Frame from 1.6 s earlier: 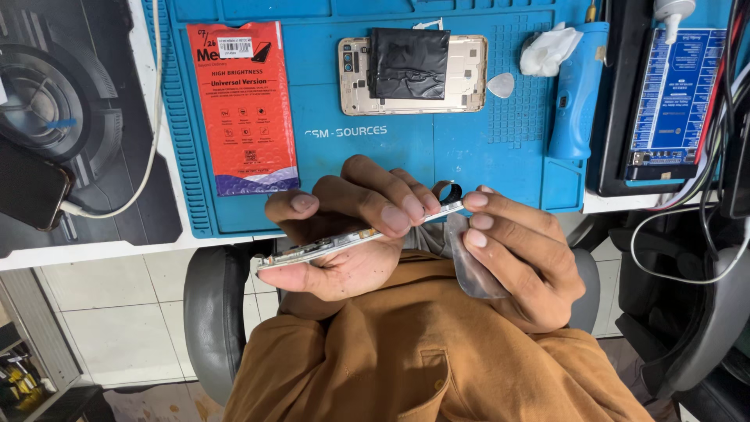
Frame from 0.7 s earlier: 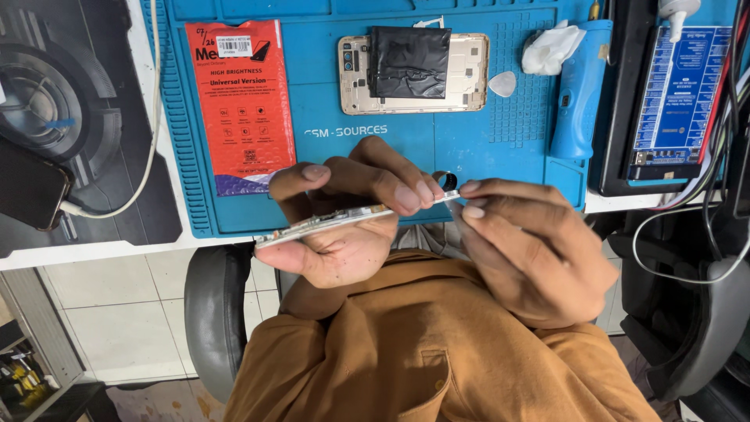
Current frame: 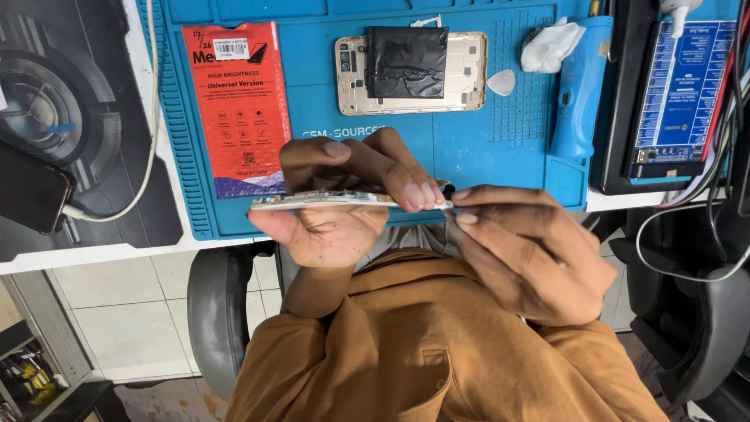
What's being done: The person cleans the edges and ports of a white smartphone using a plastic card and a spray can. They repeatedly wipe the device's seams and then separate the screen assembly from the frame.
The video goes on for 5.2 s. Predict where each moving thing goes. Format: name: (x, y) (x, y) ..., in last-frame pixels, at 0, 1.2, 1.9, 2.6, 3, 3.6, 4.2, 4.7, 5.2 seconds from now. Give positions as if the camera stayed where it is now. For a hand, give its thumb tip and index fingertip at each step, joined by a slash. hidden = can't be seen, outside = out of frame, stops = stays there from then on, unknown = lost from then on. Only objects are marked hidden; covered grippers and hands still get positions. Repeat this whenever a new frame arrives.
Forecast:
white smartphone: (349, 202) (354, 205) (350, 194) (353, 189) (358, 186) (358, 203) (372, 203) (376, 219) (394, 160)
thin metal pry blade: (466, 246) (464, 258) (490, 235) (490, 234) (470, 266) (492, 243) (466, 259) (513, 255) (518, 185)
left hand: (247, 218)/(349, 158) (251, 217)/(356, 166) (251, 174)/(360, 136) (260, 159)/(361, 123) (257, 166)/(368, 132) (267, 194)/(391, 176) (275, 213)/(393, 170) (281, 223)/(419, 182) (428, 187)/(289, 78)
right hand: (442, 223)/(466, 210) (448, 234)/(462, 236) (446, 227)/(460, 211) (444, 239)/(456, 221) (439, 229)/(460, 224) (444, 230)/(463, 209) (445, 216)/(460, 223) (455, 234)/(481, 207) (458, 186)/(472, 170)

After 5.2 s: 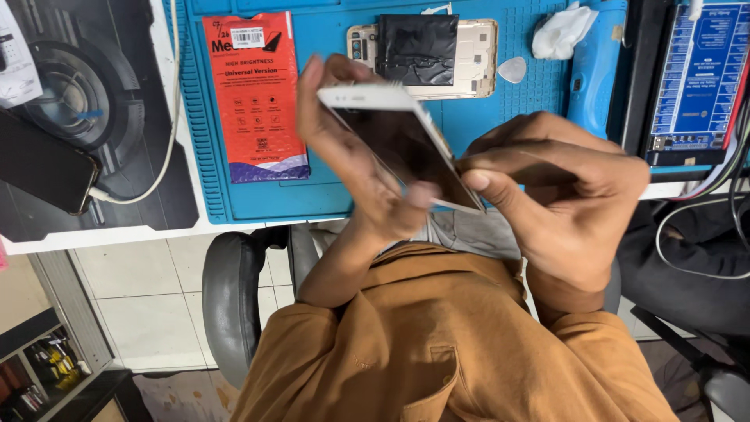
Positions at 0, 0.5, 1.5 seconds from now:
white smartphone: (398, 143) (398, 113) (397, 114)
thin metal pry blade: (521, 168) (503, 156) (477, 166)
left hand: (432, 168)/(298, 64) (460, 174)/(341, 64) (461, 148)/(359, 81)
right hand: (462, 170)/(476, 153) (456, 155)/(466, 142) (452, 147)/(463, 135)

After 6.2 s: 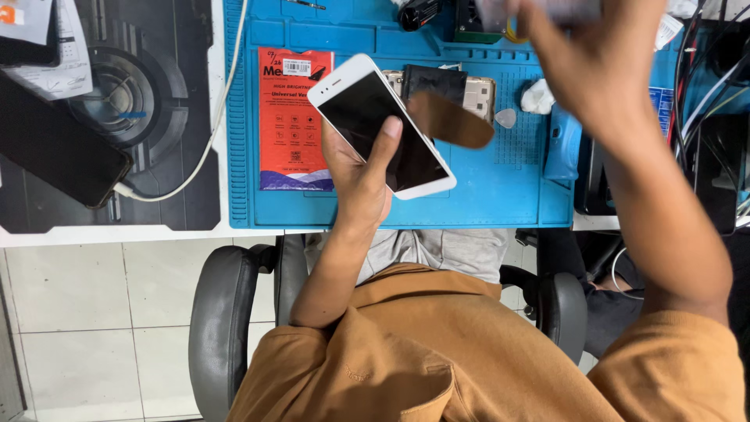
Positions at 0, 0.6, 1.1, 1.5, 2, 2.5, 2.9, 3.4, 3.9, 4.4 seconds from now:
white smartphone: (381, 127) (406, 151) (407, 158) (409, 171) (410, 175) (400, 172) (399, 176) stops
thin metal pry blade: (451, 121) (483, 170) (484, 181) (482, 213) (458, 212) (465, 254) (458, 256) (461, 255) (468, 253) (478, 206)
white plastic certificate card: (545, 12) (518, 122) (519, 123) (522, 151) (518, 196) (526, 243) (515, 248) (516, 234) (512, 246) (514, 192)
left hand: (395, 126)/(369, 95) (435, 152)/(402, 97) (439, 160)/(404, 107) (436, 178)/(409, 115) (430, 186)/(402, 129) (414, 200)/(399, 148) (415, 210)/(397, 130) (415, 205)/(395, 128) (420, 207)/(389, 139) (426, 187)/(379, 138)
right hand: (535, 4)/(543, 14) (494, 152)/(502, 131) (497, 154)/(503, 137) (496, 180)/(503, 160) (489, 214)/(507, 183) (482, 239)/(488, 220) (468, 243)/(484, 221) (468, 232)/(477, 212) (467, 226)/(477, 205) (486, 192)/(497, 174)

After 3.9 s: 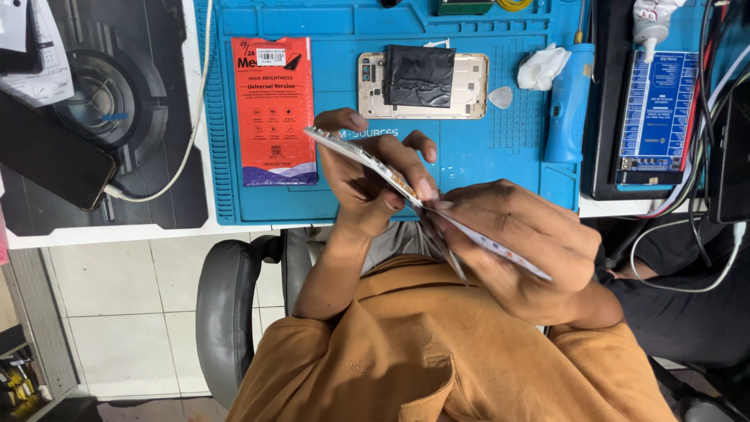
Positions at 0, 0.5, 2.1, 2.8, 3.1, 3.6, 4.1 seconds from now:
white smartphone: (368, 166) (370, 166) (307, 124) (415, 172) (449, 180) (462, 183) (458, 184)
thin metal pry blade: (446, 249) (461, 196) hidden hidden hidden hidden hidden
white plastic certificate card: (490, 243) (493, 183) (370, 73) (516, 183) (539, 195) (531, 216) (535, 212)
left hand: (394, 200)/(360, 126) (404, 177)/(354, 124) (320, 118)/(276, 89) (385, 177)/(387, 132) (406, 199)/(419, 147) (396, 150)/(470, 148) (396, 160)/(464, 160)
right hand: (442, 221)/(450, 198) (463, 183)/(474, 163) (407, 6)/(413, 0) (469, 179)/(485, 174) (494, 172)/(508, 174) (496, 174)/(507, 184) (503, 170)/(505, 178)

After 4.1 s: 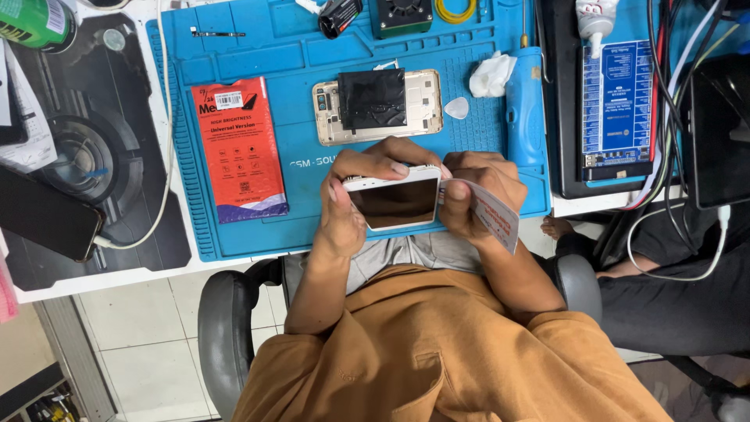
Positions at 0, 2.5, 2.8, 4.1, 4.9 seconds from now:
white smartphone: (394, 199) (223, 209) (238, 204) (382, 161) (323, 186)
white plastic certificate card: (489, 213) (192, 125) (211, 121) (441, 73) (391, 126)
green spray can: (35, 25) hidden (320, 8) (480, 218) (523, 144)
left hand: (328, 185)/(397, 175) (150, 223)/(156, 166) (166, 218)/(172, 160) (308, 147)/(359, 95) (251, 169)/(312, 135)

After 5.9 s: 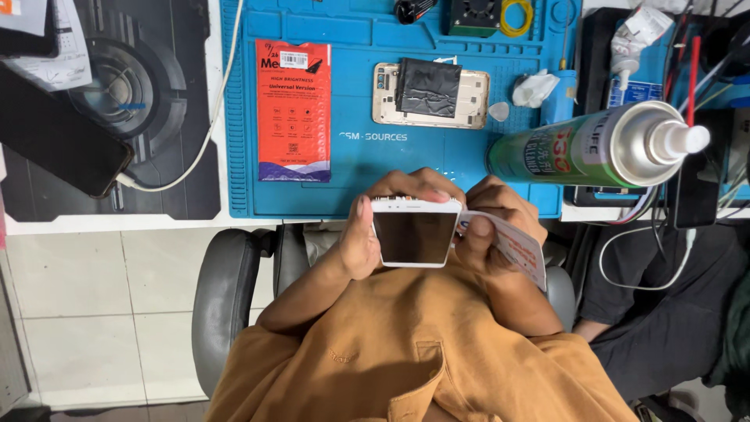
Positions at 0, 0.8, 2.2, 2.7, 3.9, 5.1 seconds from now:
white smartphone: (414, 232) (414, 209) (410, 167) (400, 141) (400, 131) (399, 140)
white plastic certificate card: (510, 246) (513, 226) (501, 204) (498, 202) (450, 205) (508, 231)
left hand: (360, 193)/(437, 201) (353, 167)/(433, 184) (338, 114)/(416, 121) (323, 85)/(402, 84) (417, 154)/(388, 91) (426, 161)/(389, 98)
right hand: (475, 214)/(475, 216) (461, 201)/(473, 205) (452, 175)/(465, 189) (451, 197)/(464, 207) (426, 174)/(438, 173) (474, 199)/(471, 192)

